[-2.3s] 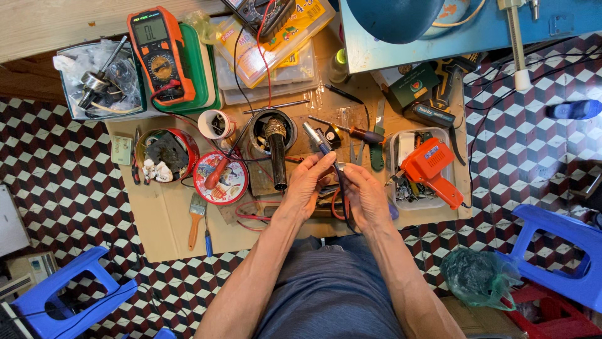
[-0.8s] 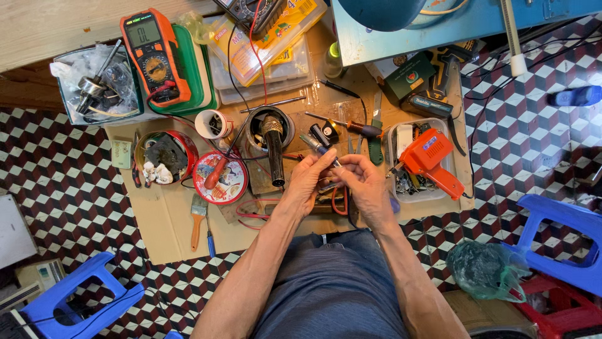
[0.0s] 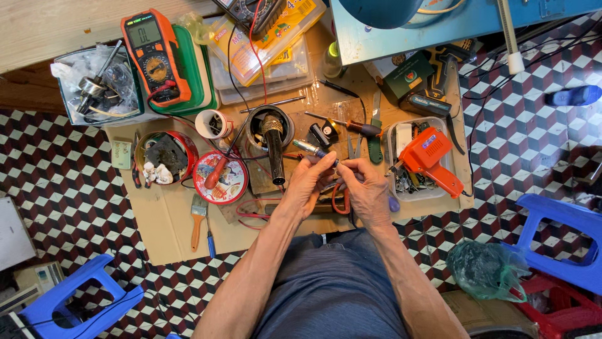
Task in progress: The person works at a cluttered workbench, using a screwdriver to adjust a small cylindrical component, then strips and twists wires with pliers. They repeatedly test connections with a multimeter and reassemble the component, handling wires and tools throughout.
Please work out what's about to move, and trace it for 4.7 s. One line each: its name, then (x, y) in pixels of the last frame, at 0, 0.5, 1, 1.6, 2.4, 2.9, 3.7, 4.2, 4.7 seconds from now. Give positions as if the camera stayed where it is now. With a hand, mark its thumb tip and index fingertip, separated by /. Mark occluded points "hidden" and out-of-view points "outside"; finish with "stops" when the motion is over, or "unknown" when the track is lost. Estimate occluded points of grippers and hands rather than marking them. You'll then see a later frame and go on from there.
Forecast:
audio cable with silver and blue connector: (319, 153) (322, 154) (326, 153) (322, 154) (325, 151) (323, 151) (326, 136) (319, 101) (392, 116)
left hand: (329, 156)/(327, 159) (333, 158)/(332, 161) (337, 162)/(335, 162) (333, 162)/(333, 161) (332, 155)/(337, 161) (330, 157)/(334, 163) (336, 157)/(342, 146) (314, 138)/(324, 120) (383, 142)/(384, 131)
right hand: (341, 169)/(340, 166) (345, 169)/(346, 166) (350, 169)/(348, 166) (347, 173)/(347, 169) (346, 175)/(349, 166) (342, 171)/(342, 170) (349, 212)/(354, 195) (487, 240)/(518, 226) (397, 115)/(390, 115)

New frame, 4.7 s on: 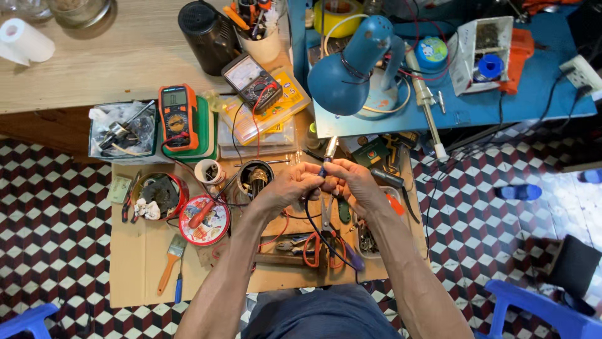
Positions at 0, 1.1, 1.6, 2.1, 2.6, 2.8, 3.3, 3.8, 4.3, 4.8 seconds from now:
audio cable with silver and blue connector: (326, 163) (329, 139) (334, 135) (335, 136) (334, 134) stops
left hand: (320, 178)/(322, 174) (322, 141)/(323, 139) (323, 136)/(322, 134) (322, 136)/(324, 138) (324, 135)/(324, 135) (323, 134)/(325, 131) (321, 135)/(322, 136) stops
right hand: (329, 161)/(326, 163) (339, 135)/(336, 137) (342, 135)/(340, 137) (341, 135)/(339, 135) (342, 135)/(339, 135) (341, 135)/(339, 134) (339, 134)/(337, 132) stops

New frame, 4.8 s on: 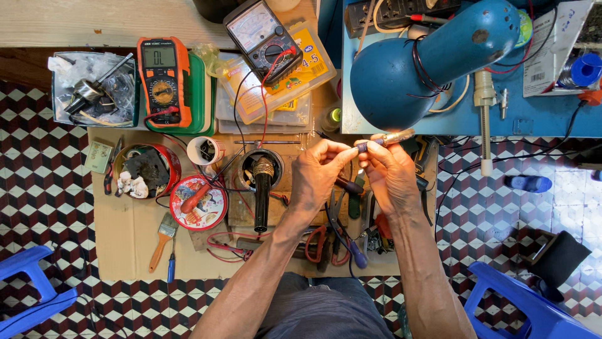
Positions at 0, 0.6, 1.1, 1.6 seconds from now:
audio cable with silver and blue connector: (366, 146) (366, 145) (357, 143) (350, 138)
right hand: (374, 146)/(374, 141) (376, 143)/(374, 141) (365, 138)/(360, 134) (367, 150)/(353, 150)

